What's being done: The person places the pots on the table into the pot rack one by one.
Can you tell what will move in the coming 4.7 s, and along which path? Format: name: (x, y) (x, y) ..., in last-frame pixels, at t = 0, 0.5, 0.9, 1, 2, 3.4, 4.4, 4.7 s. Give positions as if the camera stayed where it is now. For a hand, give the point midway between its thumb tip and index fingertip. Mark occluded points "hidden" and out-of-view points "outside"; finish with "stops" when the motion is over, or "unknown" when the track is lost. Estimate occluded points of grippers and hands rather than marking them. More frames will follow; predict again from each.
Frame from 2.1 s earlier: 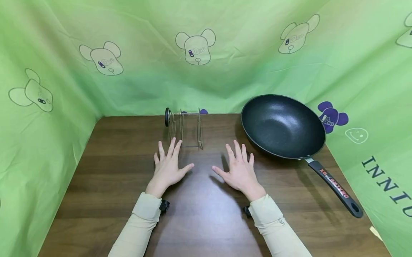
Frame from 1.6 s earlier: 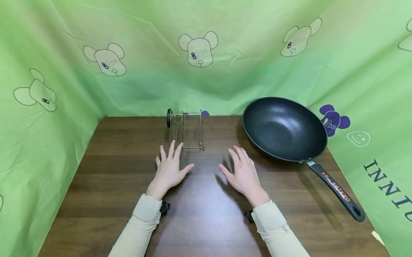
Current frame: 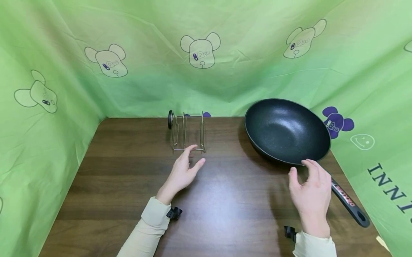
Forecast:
black wok with long handle: (288, 133) (288, 133) (288, 133) (288, 133) (293, 133) (297, 134) (295, 131) (295, 131)
left hand: (212, 152) (219, 156) (223, 157) (225, 159) (229, 158) (261, 176) (274, 181) (276, 183)
right hand: (310, 165) (343, 181) (343, 189) (342, 189) (327, 189) (296, 178) (278, 160) (278, 158)

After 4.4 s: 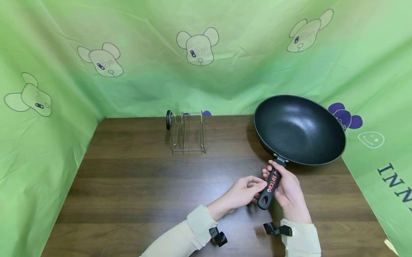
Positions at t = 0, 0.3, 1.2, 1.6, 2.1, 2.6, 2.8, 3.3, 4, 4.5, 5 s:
black wok with long handle: (299, 131) (299, 130) (299, 130) (300, 130) (300, 131) (300, 131) (300, 131) (300, 132) (299, 136) (303, 131) (307, 126)
left hand: (277, 184) (280, 185) (276, 182) (273, 182) (272, 183) (271, 187) stops
right hand: (282, 161) (281, 159) (279, 154) (278, 155) (278, 157) stops

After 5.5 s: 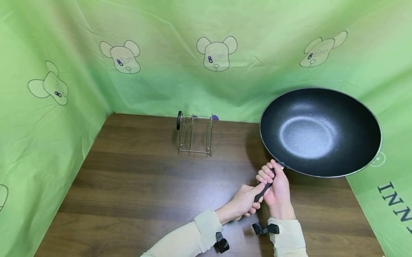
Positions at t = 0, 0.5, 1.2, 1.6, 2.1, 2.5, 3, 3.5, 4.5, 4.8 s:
black wok with long handle: (319, 133) (318, 131) (317, 128) (316, 128) (315, 126) (314, 124) (312, 123) (312, 123) (310, 120) (308, 119)
right hand: (283, 164) (281, 161) (280, 160) (279, 160) (278, 160) (277, 159) (275, 159) (275, 158) (274, 157) (272, 156)

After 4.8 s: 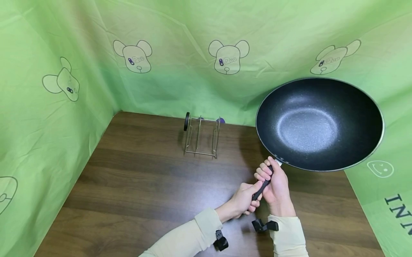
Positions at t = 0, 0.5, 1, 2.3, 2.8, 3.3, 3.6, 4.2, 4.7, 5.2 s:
black wok with long handle: (318, 126) (315, 125) (314, 125) (309, 120) stops
right hand: (280, 161) (278, 161) (277, 162) (274, 162) stops

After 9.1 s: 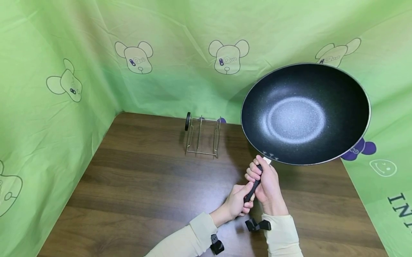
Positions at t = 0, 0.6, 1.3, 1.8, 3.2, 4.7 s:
black wok with long handle: (305, 116) (302, 114) (299, 112) (298, 111) (294, 108) (287, 104)
right hand: (269, 161) (267, 160) (265, 160) (264, 159) (261, 159) (256, 158)

